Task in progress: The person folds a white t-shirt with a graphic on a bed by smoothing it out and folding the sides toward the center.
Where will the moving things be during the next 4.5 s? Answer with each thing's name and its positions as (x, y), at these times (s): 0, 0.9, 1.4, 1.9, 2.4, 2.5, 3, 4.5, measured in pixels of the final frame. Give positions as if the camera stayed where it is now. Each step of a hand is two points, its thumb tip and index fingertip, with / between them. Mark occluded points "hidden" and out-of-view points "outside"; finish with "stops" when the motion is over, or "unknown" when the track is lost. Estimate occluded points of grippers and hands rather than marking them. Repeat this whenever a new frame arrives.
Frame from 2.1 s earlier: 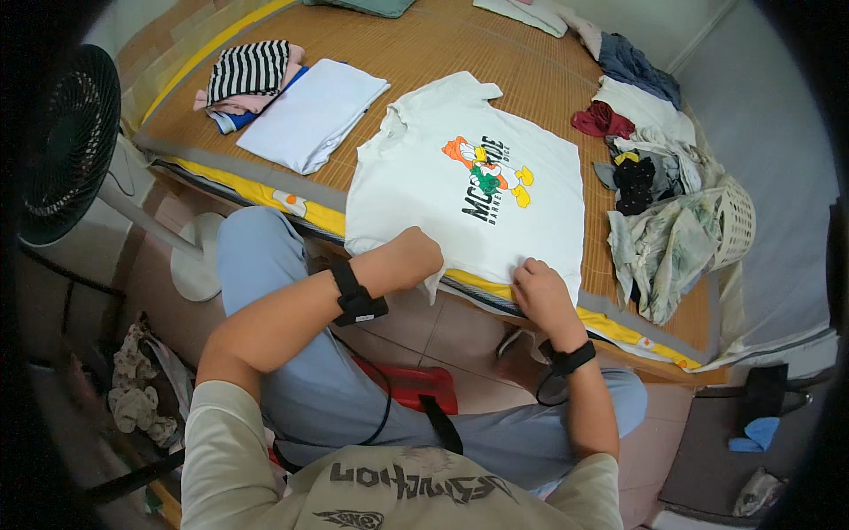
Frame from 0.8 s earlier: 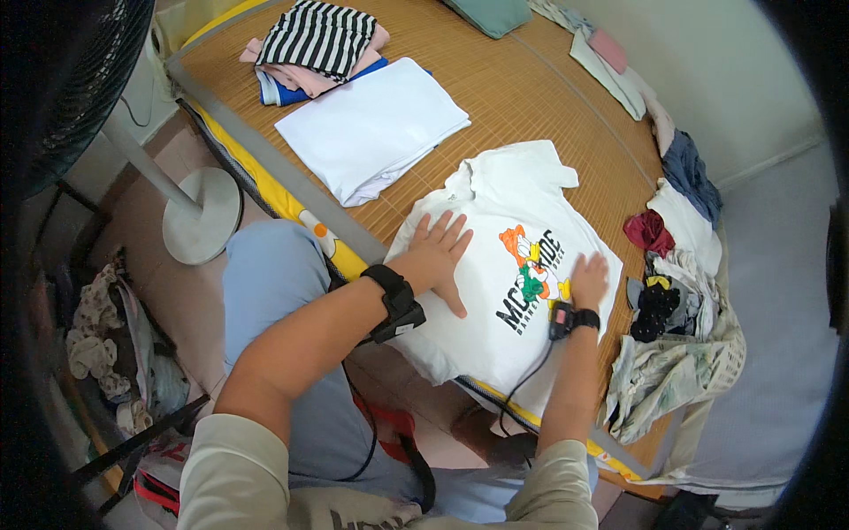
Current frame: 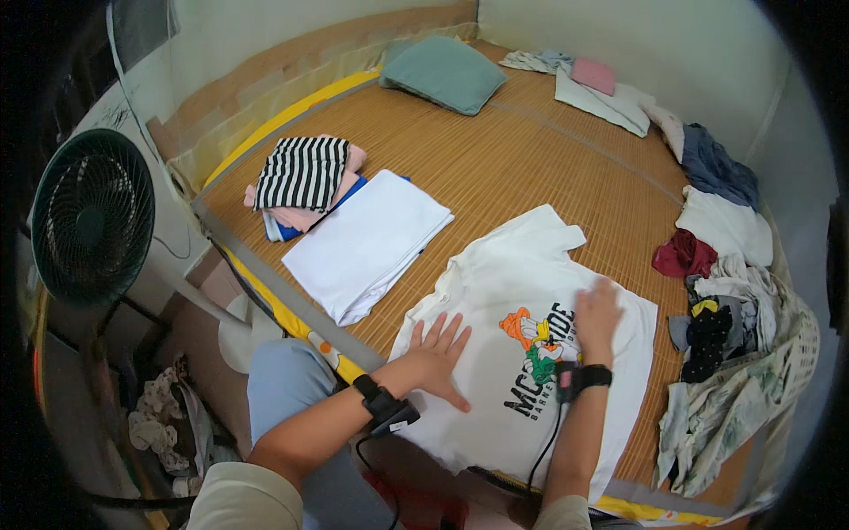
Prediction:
white t-shirt with cartoon duck graphic: (523, 347) (527, 351) (520, 349) (515, 372) (547, 364) (494, 370) (501, 369) (539, 364)
right hand: (577, 292)/(597, 277) (507, 308)/(521, 278) (520, 296)/(541, 257) (620, 334)/(640, 318) (641, 376)/(658, 360) (613, 376)/(628, 353) (613, 377)/(635, 358) (578, 370)/(601, 346)

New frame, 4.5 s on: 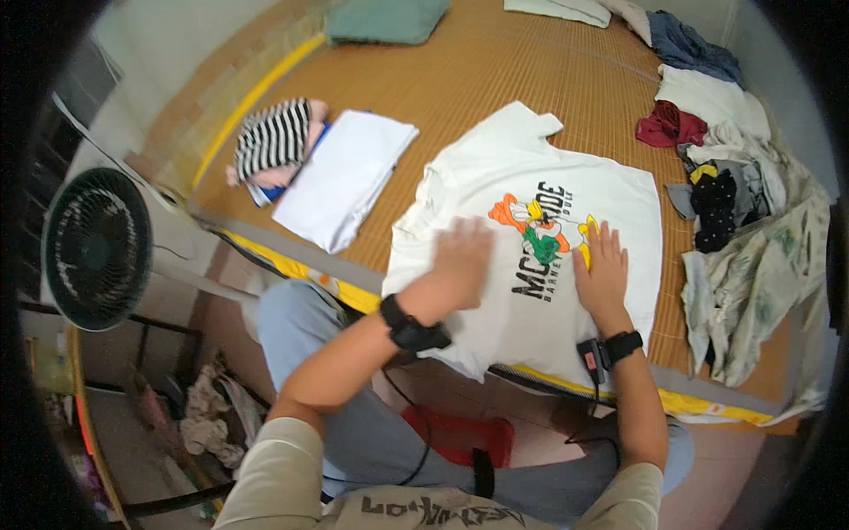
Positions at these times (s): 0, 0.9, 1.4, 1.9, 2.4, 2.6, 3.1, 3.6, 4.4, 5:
white t-shirt with cartoon duck graphic: (524, 242) (525, 237) (521, 238) (522, 239) (524, 237) (522, 238) (526, 242) (520, 277) (520, 277) (527, 290)
left hand: (484, 290)/(490, 229) (493, 295)/(501, 250) (484, 300)/(482, 251) (514, 282)/(519, 241) (480, 241)/(471, 204) (506, 267)/(504, 227) (476, 286)/(479, 245) unknown
right hand: (578, 252)/(596, 224) (608, 301)/(629, 268) (578, 293)/(599, 259) (561, 287)/(567, 255) (618, 267)/(629, 240) (587, 279)/(601, 247) (616, 290)/(632, 260) (659, 318)/(679, 287) (529, 380)/(525, 334) (479, 368)/(451, 350)

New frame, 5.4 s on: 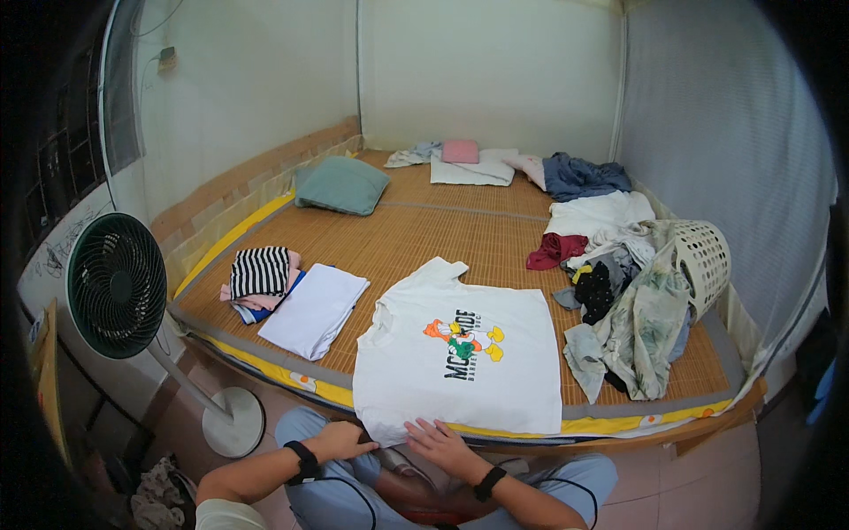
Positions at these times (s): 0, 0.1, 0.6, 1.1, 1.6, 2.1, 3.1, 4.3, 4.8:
white t-shirt with cartoon duck graphic: (455, 348) (452, 348) (451, 350) (446, 351) (442, 356) (438, 359) (443, 352) (449, 355) (452, 355)
left hand: (368, 449)/(364, 437) (374, 440)/(371, 433) (373, 439)/(380, 436) (366, 440)/(358, 420) (351, 459)/(366, 441) (355, 462)/(365, 453) (388, 365)/(385, 362) (424, 408)/(416, 372) (425, 407)/(415, 373)
right hand: (427, 451)/(409, 438) (428, 450)/(413, 437) (430, 451)/(421, 444) (427, 455)/(416, 445) (433, 458)/(420, 446) (433, 456)/(420, 446) (447, 381)/(453, 376) (506, 396)/(528, 370) (534, 401)/(550, 376)

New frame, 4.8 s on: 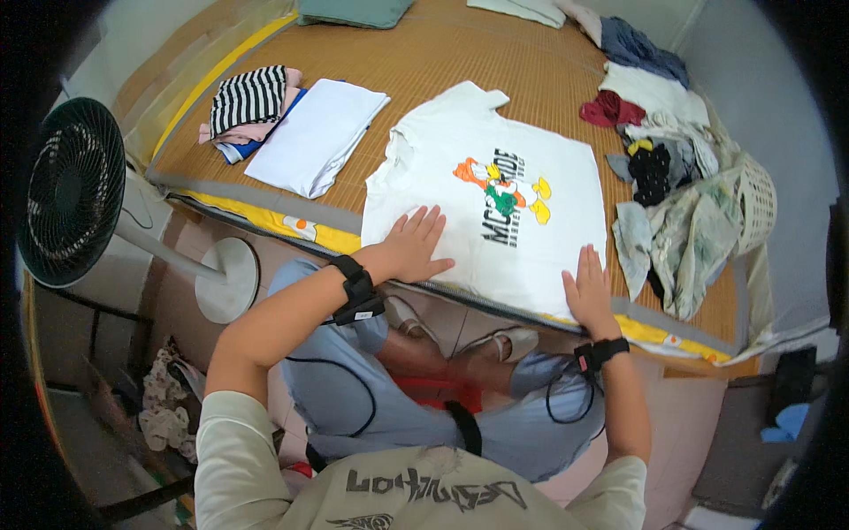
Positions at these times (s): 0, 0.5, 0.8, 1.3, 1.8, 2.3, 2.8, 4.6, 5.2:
white t-shirt with cartoon duck graphic: (486, 199) (478, 200) (477, 215) (478, 203) (478, 202) (477, 192) (475, 195) (477, 203) (484, 225)
left hand: (449, 262)/(439, 216) (438, 92)/(429, 98) (442, 105)/(431, 110) (445, 102)/(443, 98) (442, 110)/(456, 96) (442, 93)/(445, 82) (439, 94)/(438, 81) (457, 98)/(448, 124) (454, 135)/(444, 131)
right hand: (569, 276)/(590, 250) (520, 103)/(513, 114) (496, 118)/(506, 126) (496, 114)/(505, 107) (490, 112)/(494, 102) (507, 102)/(508, 96) (504, 104)/(500, 99) (497, 107)/(487, 117) (534, 112)/(528, 109)

